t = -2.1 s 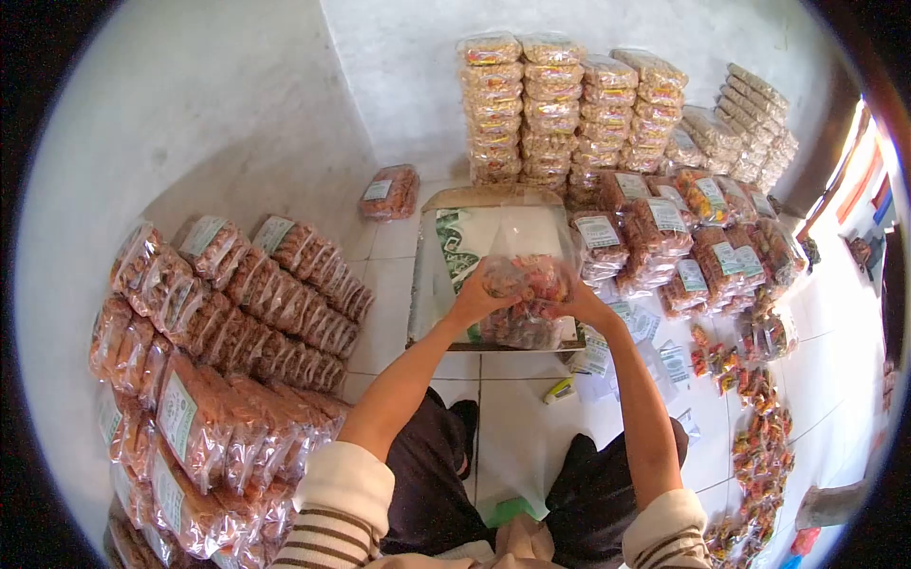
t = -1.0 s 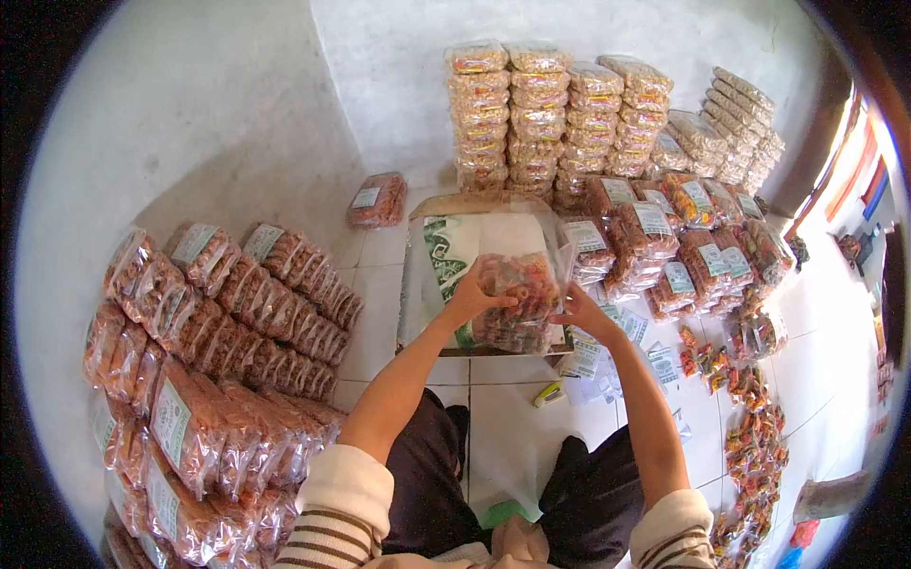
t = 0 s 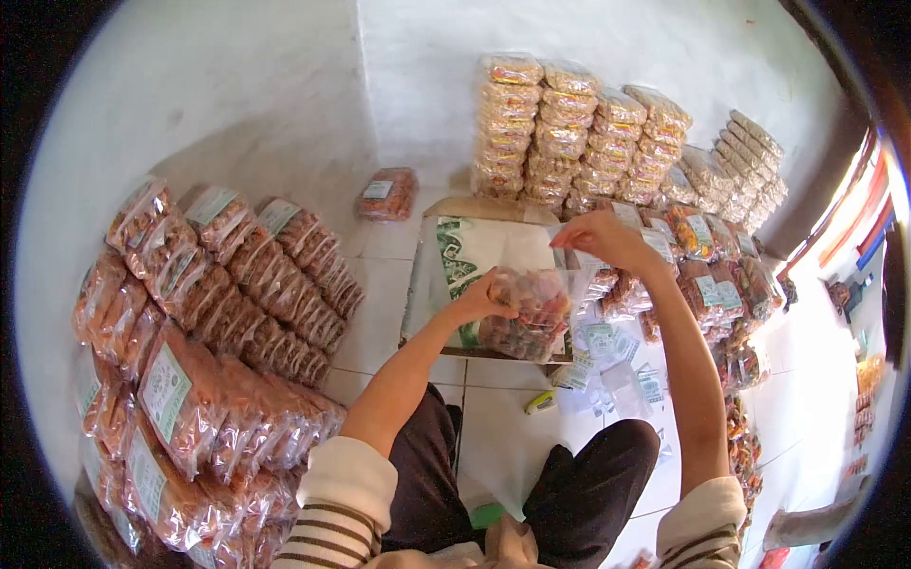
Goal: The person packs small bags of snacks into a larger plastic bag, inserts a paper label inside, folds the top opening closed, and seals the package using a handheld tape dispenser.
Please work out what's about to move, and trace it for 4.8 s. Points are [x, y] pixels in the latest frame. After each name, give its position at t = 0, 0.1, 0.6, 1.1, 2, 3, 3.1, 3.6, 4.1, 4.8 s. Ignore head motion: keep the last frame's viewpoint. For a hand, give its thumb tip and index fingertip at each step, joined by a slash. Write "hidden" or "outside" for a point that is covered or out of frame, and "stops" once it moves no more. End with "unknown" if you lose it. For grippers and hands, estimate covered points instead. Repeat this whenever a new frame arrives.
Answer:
clear plastic bag of snack packets: [528, 310] [527, 311] [524, 316] [531, 312] [538, 315] [514, 311] [516, 304] [516, 301] [519, 272] [528, 267]
left hand: [517, 315]/[517, 272] [514, 317]/[514, 270] [514, 326]/[503, 282] [521, 324]/[510, 270] [542, 261]/[523, 270] [515, 274]/[502, 264] [518, 263]/[505, 254] [521, 258]/[501, 256] [522, 229]/[513, 231] [522, 228]/[521, 229]
right hand: [570, 245]/[557, 242] [553, 258]/[539, 256] [536, 290]/[540, 276] [573, 326]/[594, 283] [541, 291]/[560, 270] [536, 278]/[542, 259] [532, 297]/[538, 275] [535, 285]/[534, 278] [544, 277]/[550, 252] [540, 293]/[551, 262]

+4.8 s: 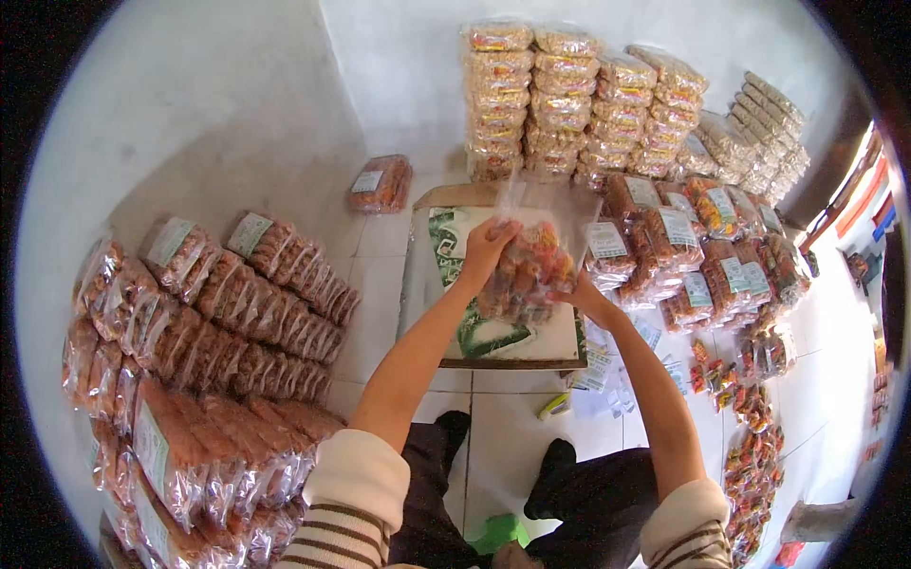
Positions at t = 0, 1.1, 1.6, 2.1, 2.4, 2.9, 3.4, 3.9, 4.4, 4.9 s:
clear plastic bag of snack packets: [530, 269] [529, 317] [526, 313] [529, 313] [532, 319] [533, 319] [530, 315] [526, 325] [536, 317] [539, 327]
left hand: [518, 224]/[517, 225] [489, 231]/[518, 232] [508, 242]/[510, 217] [513, 324]/[500, 268] [522, 323]/[506, 263] [523, 319]/[507, 264] [522, 318]/[506, 267] [525, 324]/[500, 277] [524, 318]/[485, 270] [523, 332]/[509, 293]
right hand: [545, 298]/[558, 258] [539, 269]/[544, 242] [550, 266]/[551, 253] [568, 267]/[549, 262] [529, 295]/[519, 282] [540, 291]/[532, 278] [531, 290]/[532, 278] [552, 306]/[563, 293] [630, 296]/[639, 278] [557, 340]/[574, 282]

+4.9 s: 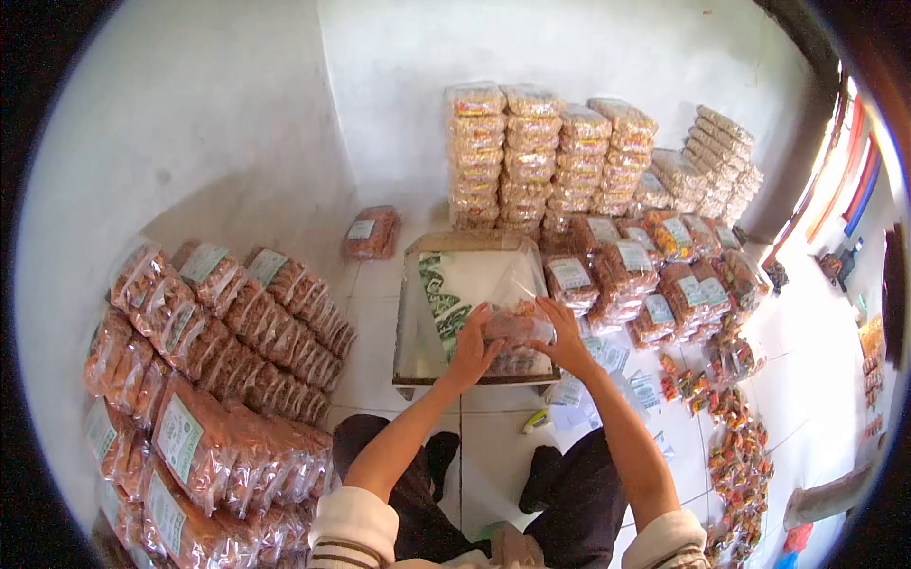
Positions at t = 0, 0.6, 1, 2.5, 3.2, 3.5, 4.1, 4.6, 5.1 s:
clear plastic bag of snack packets: [514, 336] [512, 339] [515, 338] [514, 335] [516, 333] [511, 329] [509, 321] stops
left hand: [502, 342]/[490, 311] [508, 345]/[504, 314] [519, 331]/[511, 301] [502, 332]/[496, 318] [513, 311]/[504, 303] [509, 294]/[502, 293] [504, 284]/[498, 287] stops
right hand: [529, 345]/[538, 299] [523, 339]/[532, 306] [526, 333]/[534, 310] [523, 307]/[523, 296] [520, 302]/[522, 300] [529, 310]/[542, 274] [530, 284]/[531, 286] [525, 264]/[526, 279] [520, 265]/[524, 281]

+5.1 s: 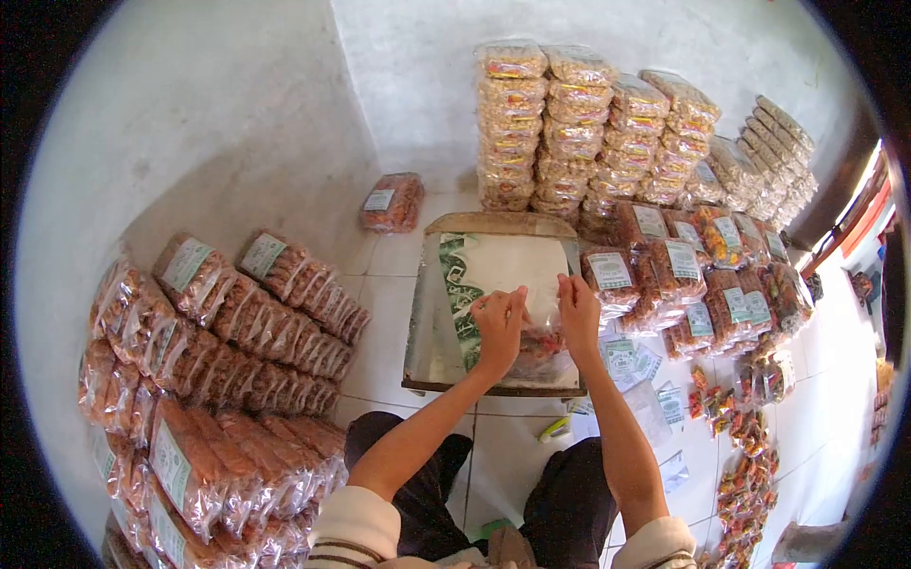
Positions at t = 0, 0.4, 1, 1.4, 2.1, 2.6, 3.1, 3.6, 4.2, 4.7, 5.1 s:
clear plastic bag of snack packets: [537, 344] [541, 346] [538, 348] [538, 352] [543, 351] [544, 350] [553, 351] [545, 348] [542, 347] [530, 344] [507, 343]
left hand: [529, 297]/[523, 311] [530, 285]/[526, 303] [531, 294]/[519, 305] [530, 305]/[518, 319] [530, 301]/[524, 311] [541, 309]/[532, 312] [538, 304]/[527, 311] [523, 283]/[514, 291] [542, 287]/[525, 287] [529, 281]/[513, 296] [464, 257]/[472, 273]
right hand: [558, 278]/[561, 296] [586, 278]/[571, 289] [563, 284]/[562, 295] [565, 293]/[562, 303] [562, 289]/[560, 299] [541, 318]/[538, 310] [563, 311]/[569, 303] [549, 338]/[554, 316] [548, 316]/[553, 309] [542, 311]/[542, 300] [528, 307]/[529, 307]

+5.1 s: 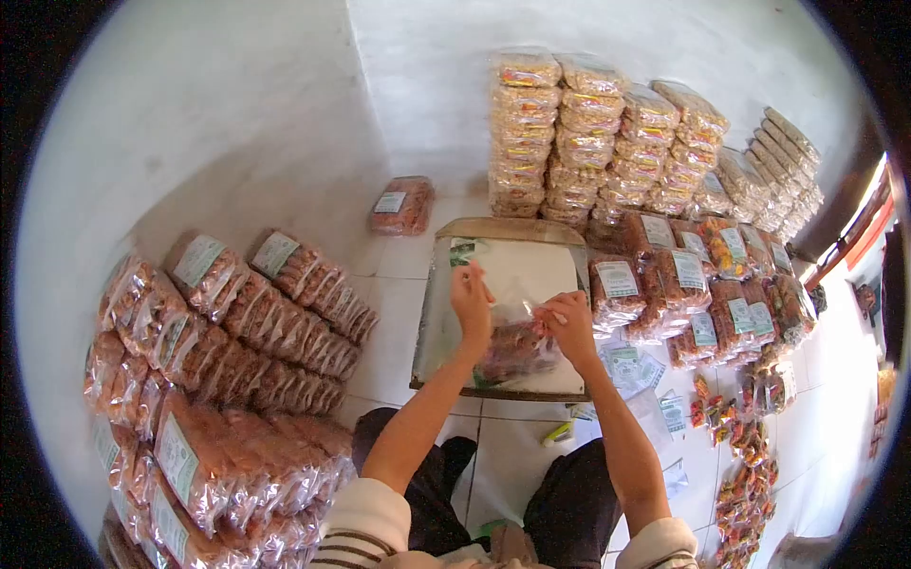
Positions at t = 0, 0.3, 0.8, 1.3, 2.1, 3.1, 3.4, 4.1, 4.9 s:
clear plastic bag of snack packets: [517, 347] [527, 344] [531, 341] [527, 340] [527, 333] [526, 327] [526, 335] [527, 322] [525, 337]
left hand: [477, 262]/[484, 278] [522, 340]/[510, 314] [535, 322]/[527, 297] [533, 312]/[530, 298] [525, 303]/[522, 295] [525, 305]/[524, 297] [527, 308]/[522, 300] [518, 298]/[511, 296] [522, 311]/[515, 306]
right hand: [538, 313]/[539, 313] [541, 306]/[543, 306] [541, 306]/[545, 308] [539, 292]/[538, 297] [546, 300]/[548, 295] [537, 302]/[541, 298] [543, 295]/[543, 294] [541, 299]/[544, 292] [532, 298]/[536, 301]

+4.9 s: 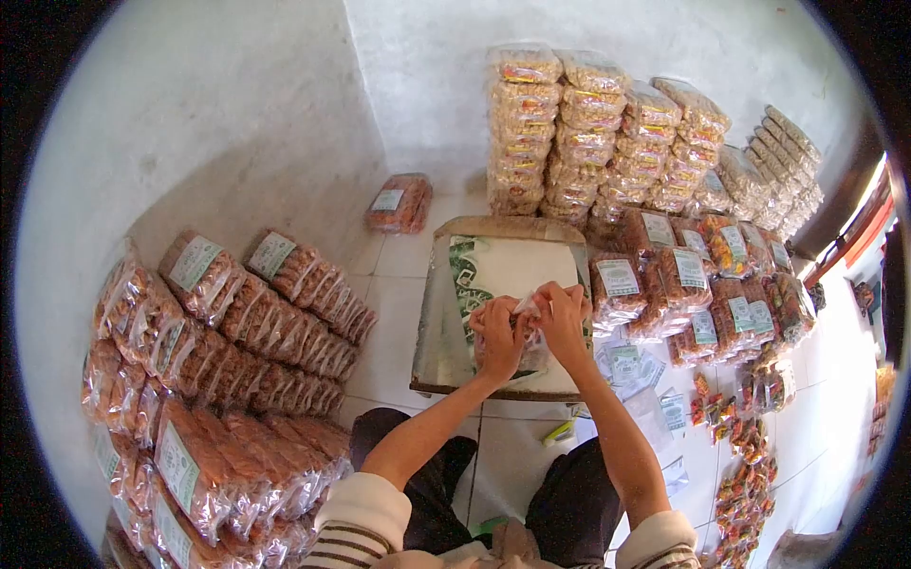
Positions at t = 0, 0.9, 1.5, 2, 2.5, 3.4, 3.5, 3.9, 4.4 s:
left hand: [524, 313]/[518, 307] [531, 326]/[521, 319] [526, 330]/[522, 327] [525, 318]/[523, 307] [520, 330]/[516, 321] [529, 330]/[521, 319] [531, 333]/[521, 315] [535, 306]/[530, 291] [534, 311]/[532, 305]
right hand: [535, 299]/[538, 302] [542, 314]/[547, 305] [540, 333]/[540, 318] [539, 320]/[543, 310] [544, 343]/[558, 319] [536, 330]/[540, 315] [541, 324]/[543, 317] [546, 306]/[550, 306] [540, 315]/[543, 308]

